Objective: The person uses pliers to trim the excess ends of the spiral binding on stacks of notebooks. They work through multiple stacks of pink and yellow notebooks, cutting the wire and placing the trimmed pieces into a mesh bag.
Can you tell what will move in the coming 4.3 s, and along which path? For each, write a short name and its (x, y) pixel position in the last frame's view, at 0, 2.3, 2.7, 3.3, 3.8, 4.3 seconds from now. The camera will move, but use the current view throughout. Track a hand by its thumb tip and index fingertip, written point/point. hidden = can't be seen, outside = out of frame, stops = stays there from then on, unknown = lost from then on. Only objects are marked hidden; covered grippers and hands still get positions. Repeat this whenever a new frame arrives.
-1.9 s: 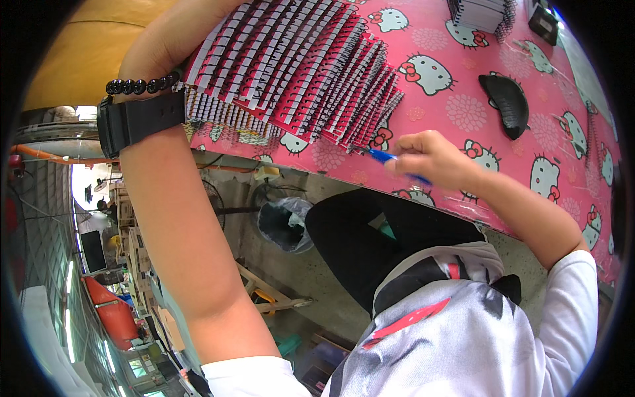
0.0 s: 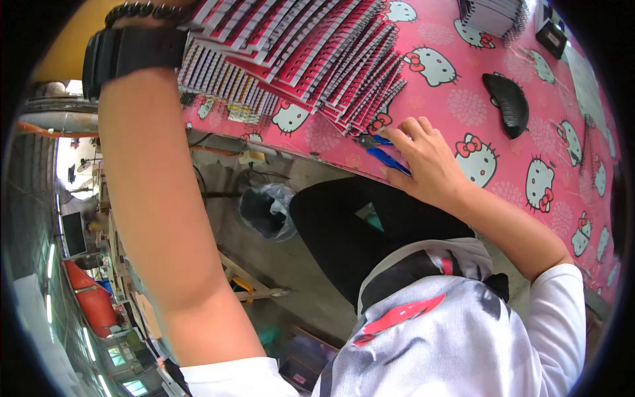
blue-handled cutting pliers: (382, 151) (389, 140) (397, 138) (430, 133) (433, 140) (433, 140)
stack of pink spiral notebooks: (308, 52) (308, 52) (308, 52) (308, 52) (308, 52) (353, 15)
right hand: (391, 171)/(385, 133) (398, 150)/(395, 122) (405, 149)/(399, 114) (409, 112)/(411, 122) (437, 119)/(440, 80) (405, 72)/(394, 70)

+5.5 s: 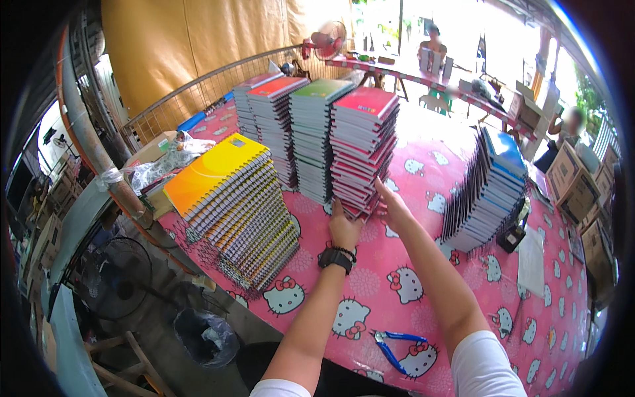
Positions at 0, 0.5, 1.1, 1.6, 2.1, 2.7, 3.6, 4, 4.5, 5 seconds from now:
blue-handled cutting pliers: (395, 345) (395, 345) (396, 301) (307, 241) (324, 258) (332, 255) (274, 262) (272, 262) (274, 262) (279, 266)
stack of yellow spiral notebooks: (236, 213) (236, 213) (246, 210) (249, 204) (260, 220) (250, 233) stops
left hand: (361, 218)/(337, 195) (319, 335)/(320, 311) (245, 265)/(231, 231) (253, 275)/(240, 245) (263, 289)/(250, 260) (235, 262)/(206, 249) (219, 260)/(208, 253) (215, 260)/(208, 253) (215, 257)/(209, 253) (223, 264)/(213, 261)
right hand: (376, 181)/(377, 186) (392, 342)/(399, 296) (399, 313)/(402, 285) (302, 240)/(301, 236) (312, 255)/(313, 249) (318, 271)/(321, 242) (289, 270)/(297, 242) (288, 278)/(292, 249) (290, 281)/(294, 250) (292, 280)/(299, 256)

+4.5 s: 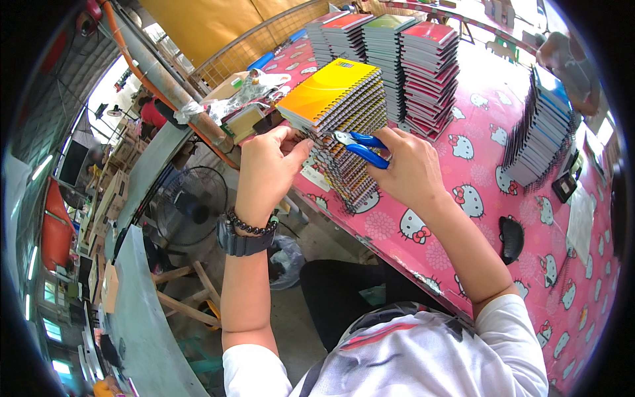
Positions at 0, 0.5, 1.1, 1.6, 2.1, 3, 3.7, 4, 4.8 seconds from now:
blue-handled cutting pliers: (361, 146) (364, 150) (363, 153) (360, 160) (361, 164) (363, 173) (373, 175) (368, 178) (368, 182)
bunch of black spiral wire offcuts: (289, 147) (292, 153) (303, 155) (309, 156) (316, 162) (323, 169) (320, 175) (325, 177) (328, 182)
left hand: (311, 143)/(304, 142) (317, 150)/(306, 151) (322, 157)/(311, 156) (323, 159)/(312, 162) (331, 166)/(318, 168) (335, 171)/(325, 174) (336, 174)/(326, 172) (340, 176)/(329, 174) (340, 181)/(330, 174)
right hand: (371, 170)/(375, 144) (373, 170)/(380, 149) (374, 168)/(379, 140) (372, 170)/(380, 147) (376, 176)/(381, 158) (378, 185)/(380, 166) (382, 185)/(385, 168) (383, 194)/(384, 173) (380, 191)/(383, 169)

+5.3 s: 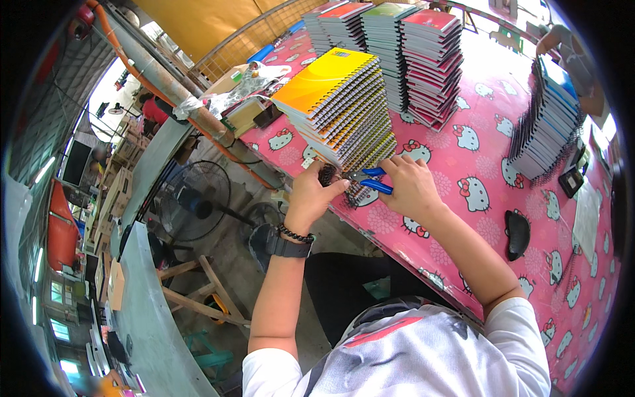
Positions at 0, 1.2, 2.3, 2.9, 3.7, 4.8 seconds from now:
blue-handled cutting pliers: (370, 179) (378, 182) (374, 186) (375, 191) (375, 195) (373, 198)
bunch of black spiral wire offcuts: (328, 176) (334, 183) (335, 189) (339, 190) (340, 195) (333, 203)
left hand: (343, 181)/(333, 172) (342, 181)/(333, 175) (348, 192)/(339, 188) (349, 196)/(339, 186) (350, 199)/(340, 189) (344, 200)/(334, 197)
right hand: (383, 193)/(385, 169) (388, 200)/(390, 181) (385, 197)/(390, 177) (388, 210)/(391, 190) (385, 204)/(389, 187) (384, 209)/(388, 193)

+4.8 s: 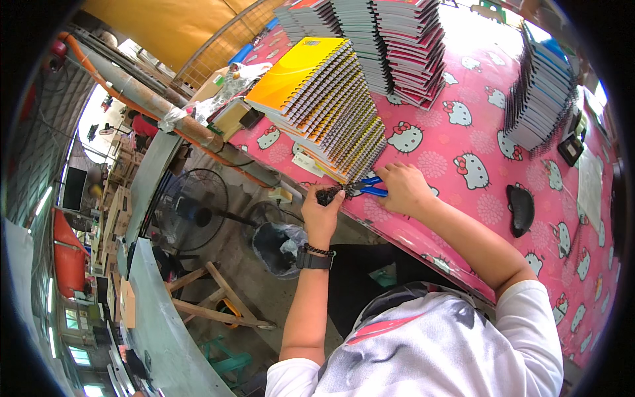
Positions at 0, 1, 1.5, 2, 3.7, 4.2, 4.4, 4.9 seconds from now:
blue-handled cutting pliers: (368, 186) (370, 186) (369, 188) (369, 187) (421, 182) (404, 182) (402, 183) (417, 141)
left hand: (339, 190)/(329, 189) (345, 193)/(335, 192) (344, 194)/(334, 192) (347, 193)/(334, 192) (174, 263)/(169, 254) unknown
right hand: (380, 196)/(383, 179) (389, 198)/(386, 176) (385, 198)/(383, 181) (386, 190)/(384, 177) (425, 191)/(423, 168) (411, 195)/(411, 171) (410, 195)/(410, 171) (406, 158)/(407, 131)

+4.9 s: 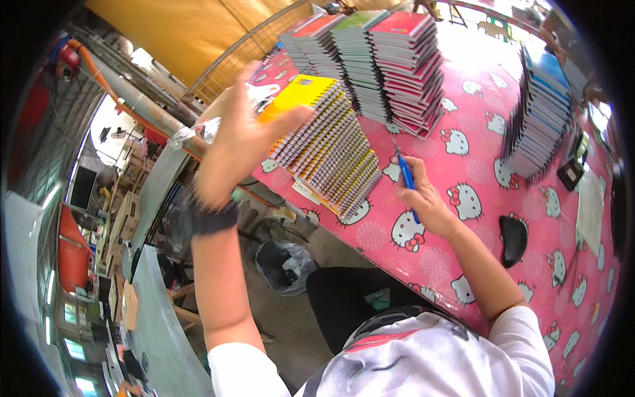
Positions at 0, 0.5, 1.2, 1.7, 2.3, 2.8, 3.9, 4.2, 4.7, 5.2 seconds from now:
blue-handled cutting pliers: (407, 177) (318, 175) (323, 188) (327, 193) (335, 191) (338, 194) (338, 199) (333, 194) (341, 199) (346, 206)
left hand: (309, 111)/(257, 65) (322, 127)/(290, 80) (325, 128)/(289, 80) (323, 125)/(289, 80) (322, 126)/(286, 78) (320, 124)/(287, 81) (308, 153)/(304, 77) (313, 120)/(270, 72) (323, 125)/(285, 78) (321, 124)/(281, 79)
right hand: (394, 193)/(398, 165) (323, 192)/(311, 152) (330, 202)/(320, 177) (332, 199)/(323, 188) (331, 190)/(324, 197) (337, 217)/(330, 194) (334, 211)/(327, 192) (341, 217)/(334, 176) (338, 217)/(336, 195) (347, 216)/(334, 208)

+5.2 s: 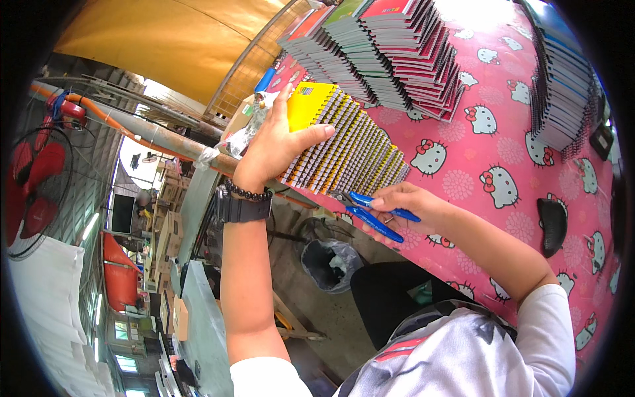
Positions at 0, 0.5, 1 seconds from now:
right hand: (374, 221)/(362, 212) (379, 226)/(367, 200) (380, 231)/(368, 218)

